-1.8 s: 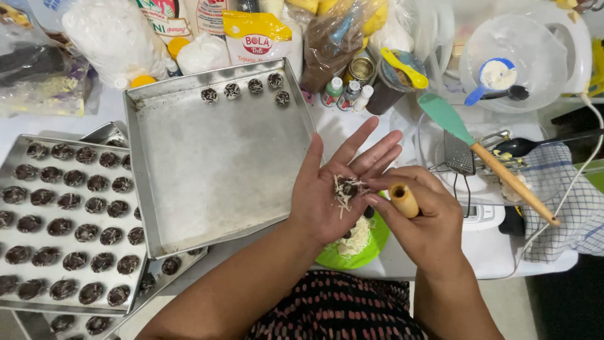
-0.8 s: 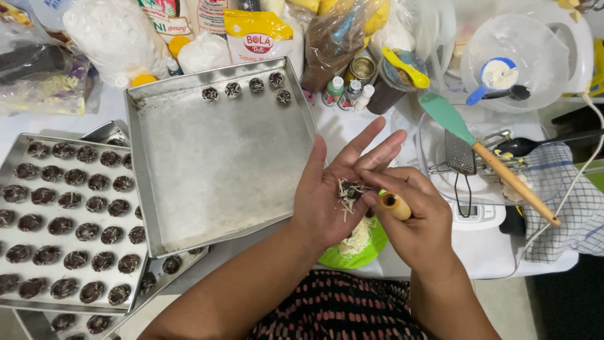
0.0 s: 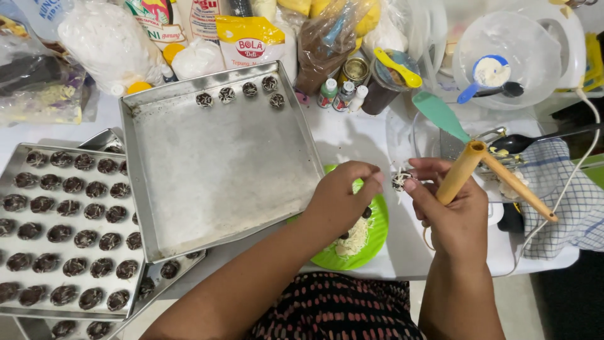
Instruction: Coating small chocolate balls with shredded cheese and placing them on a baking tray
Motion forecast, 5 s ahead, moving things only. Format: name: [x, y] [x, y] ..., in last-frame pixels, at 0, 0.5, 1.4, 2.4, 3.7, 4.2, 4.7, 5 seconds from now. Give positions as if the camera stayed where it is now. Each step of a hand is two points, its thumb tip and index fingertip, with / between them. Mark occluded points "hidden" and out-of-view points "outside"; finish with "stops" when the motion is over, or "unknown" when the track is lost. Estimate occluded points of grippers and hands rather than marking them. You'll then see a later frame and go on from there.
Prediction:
wooden utensil handle: [460, 173] [445, 169] [425, 176] [407, 176] [436, 177] [450, 176] [509, 247] [504, 238]
cheese-coated chocolate ball: [402, 180] [400, 180] [385, 187] [380, 178] [379, 186] [379, 186] [377, 182] [378, 192]
left hand: [381, 179]/[382, 173] [385, 179]/[393, 164] [379, 165]/[380, 158] [374, 172]/[376, 168] [379, 181]/[379, 173] [377, 181]/[379, 172] [371, 180]/[375, 171] [377, 193]/[383, 180]
right hand: [406, 182]/[418, 162] [400, 180]/[409, 162] [386, 188]/[398, 165] [378, 185]/[397, 154] [398, 178]/[395, 171] [409, 177]/[403, 166] [507, 245]/[466, 207] [511, 230]/[470, 201]

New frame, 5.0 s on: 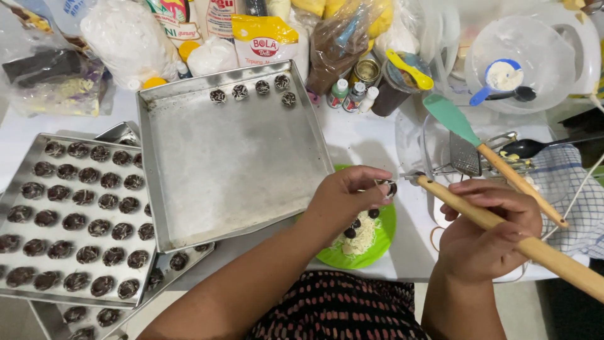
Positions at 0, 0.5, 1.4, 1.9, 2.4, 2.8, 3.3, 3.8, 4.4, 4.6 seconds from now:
wooden utensil handle: [514, 238] [500, 228] [489, 223] [490, 222] [495, 218] [403, 161] [358, 168] [353, 169] [346, 235] [323, 247]
cheese-coated chocolate ball: [389, 189] [320, 149] [195, 102] stops
left hand: [386, 192]/[392, 179] [316, 151]/[322, 138] [194, 100]/[194, 101] [179, 95]/[190, 95] [187, 94]/[187, 89] [309, 150]/[315, 136] [336, 148]/[343, 131] [328, 143]/[334, 127] [322, 135]/[331, 120] [324, 138]/[332, 123]
right hand: [522, 230]/[480, 202] [508, 219]/[470, 195] [493, 211]/[460, 196] [486, 208]/[457, 193] [472, 193]/[450, 187] [384, 171]/[379, 169] [349, 192]/[353, 184] [344, 192]/[348, 180] [352, 233]/[336, 224] [342, 245]/[327, 233]

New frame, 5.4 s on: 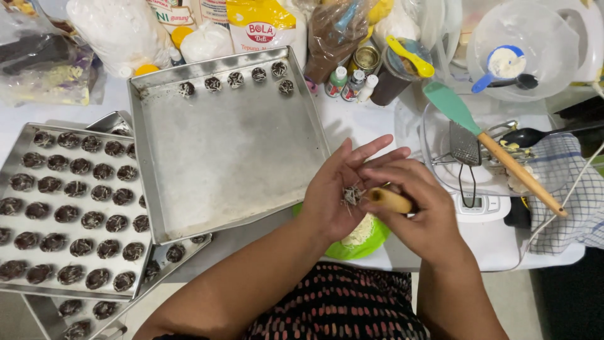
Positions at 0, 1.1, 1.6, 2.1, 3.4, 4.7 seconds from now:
wooden utensil handle: [389, 200] [479, 230] [470, 239] [471, 242] [505, 223] [475, 162]
cheese-coated chocolate ball: [352, 195] [347, 187] [347, 187] [350, 190] [350, 191] [419, 169]
left hand: [346, 141]/[389, 138] [331, 123]/[391, 124] [327, 125]/[395, 128] [328, 128]/[400, 132] [330, 129]/[397, 125] [391, 162]/[399, 160]
right hand: [357, 207]/[366, 170] [393, 221]/[427, 207] [388, 222]/[410, 213] [385, 224]/[406, 215] [517, 226]/[518, 206] [423, 171]/[426, 158]

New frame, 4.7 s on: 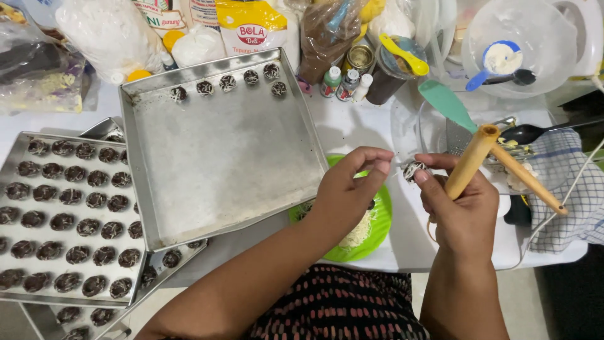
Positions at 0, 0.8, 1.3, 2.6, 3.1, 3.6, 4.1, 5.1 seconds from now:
wooden utensil handle: [471, 162] [442, 161] [444, 163] [442, 162] [443, 161] [436, 160] [381, 154] [379, 180]
cheese-coated chocolate ball: [413, 171] [333, 147] [254, 100] hidden hidden [258, 99] stops
left hand: [385, 164]/[394, 161] [331, 148]/[332, 139] [252, 99]/[254, 96] [275, 85]/[280, 86] [279, 93]/[283, 90] [258, 93]/[259, 92] [259, 97]/[262, 87] [316, 229]/[331, 212]
right hand: [418, 173]/[421, 158] [408, 174]/[411, 156] [410, 176]/[412, 159] [409, 174]/[411, 161] [411, 173]/[410, 160] [405, 173]/[406, 158] [367, 177]/[362, 169] [371, 201]/[370, 192]

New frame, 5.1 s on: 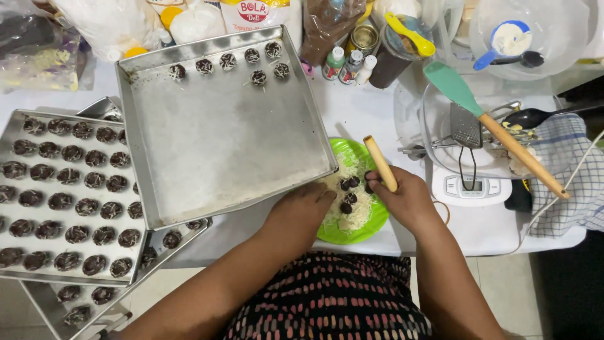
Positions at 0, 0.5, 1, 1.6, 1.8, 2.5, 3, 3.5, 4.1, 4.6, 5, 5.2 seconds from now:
wooden utensil handle: [380, 163] [386, 161] [399, 161] [417, 177] [392, 190] [501, 172] [477, 196] [469, 208] [470, 210] [468, 212] [473, 196] [483, 201]
cheese-coated chocolate ball: hidden hidden hidden [379, 175] [358, 182] [336, 165] [337, 168] [342, 175] [346, 176] stops
left hand: [317, 211]/[332, 195] [311, 207]/[319, 196] [333, 211]/[346, 196] [374, 168]/[362, 141] [349, 133]/[381, 131] [328, 106]/[382, 102] [330, 108]/[387, 106] [340, 113]/[403, 118] [342, 114]/[408, 122] [340, 115]/[406, 122] [344, 116]/[405, 122] [340, 114]/[405, 116]
right hand: [372, 184]/[371, 176] [374, 181]/[372, 173] [384, 181]/[380, 172] [373, 184]/[381, 165] [353, 193]/[361, 169] [475, 165]/[475, 150] [399, 193]/[426, 177] [382, 201]/[415, 187] [375, 203]/[413, 187] [375, 204]/[407, 188] [383, 193]/[414, 178] [417, 190]/[451, 181]

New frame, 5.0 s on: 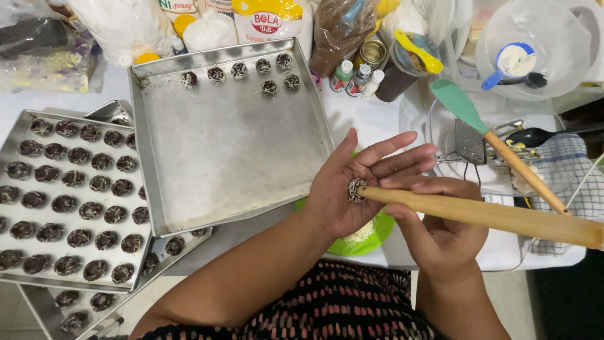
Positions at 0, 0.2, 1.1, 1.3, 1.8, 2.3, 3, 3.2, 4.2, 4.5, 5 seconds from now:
wooden utensil handle: [481, 213] [493, 219] [377, 196] [401, 182] [424, 169] [436, 162] [432, 166] [433, 167] [367, 156] [356, 158] [363, 166]
cheese-coated chocolate ball: [357, 190] [357, 190] [355, 198] [378, 184] [401, 181] [304, 125] [245, 95] stops
left hand: [354, 129]/[414, 138] [350, 127]/[413, 131] [344, 128]/[395, 126] [360, 139]/[395, 138] [403, 187]/[400, 176] [300, 122]/[301, 117] [244, 90]/[243, 89] [237, 91]/[240, 88] [333, 182]/[341, 169] [327, 227]/[346, 214] [301, 210]/[306, 193]
right hand: [391, 207]/[423, 194] [427, 205]/[460, 198] [366, 200]/[370, 187] [379, 192]/[392, 172] [402, 187]/[412, 179] [413, 180]/[414, 168] [410, 182]/[410, 171] [410, 183]/[411, 172] [382, 178]/[380, 160] [374, 179]/[371, 162] [373, 213]/[370, 201]

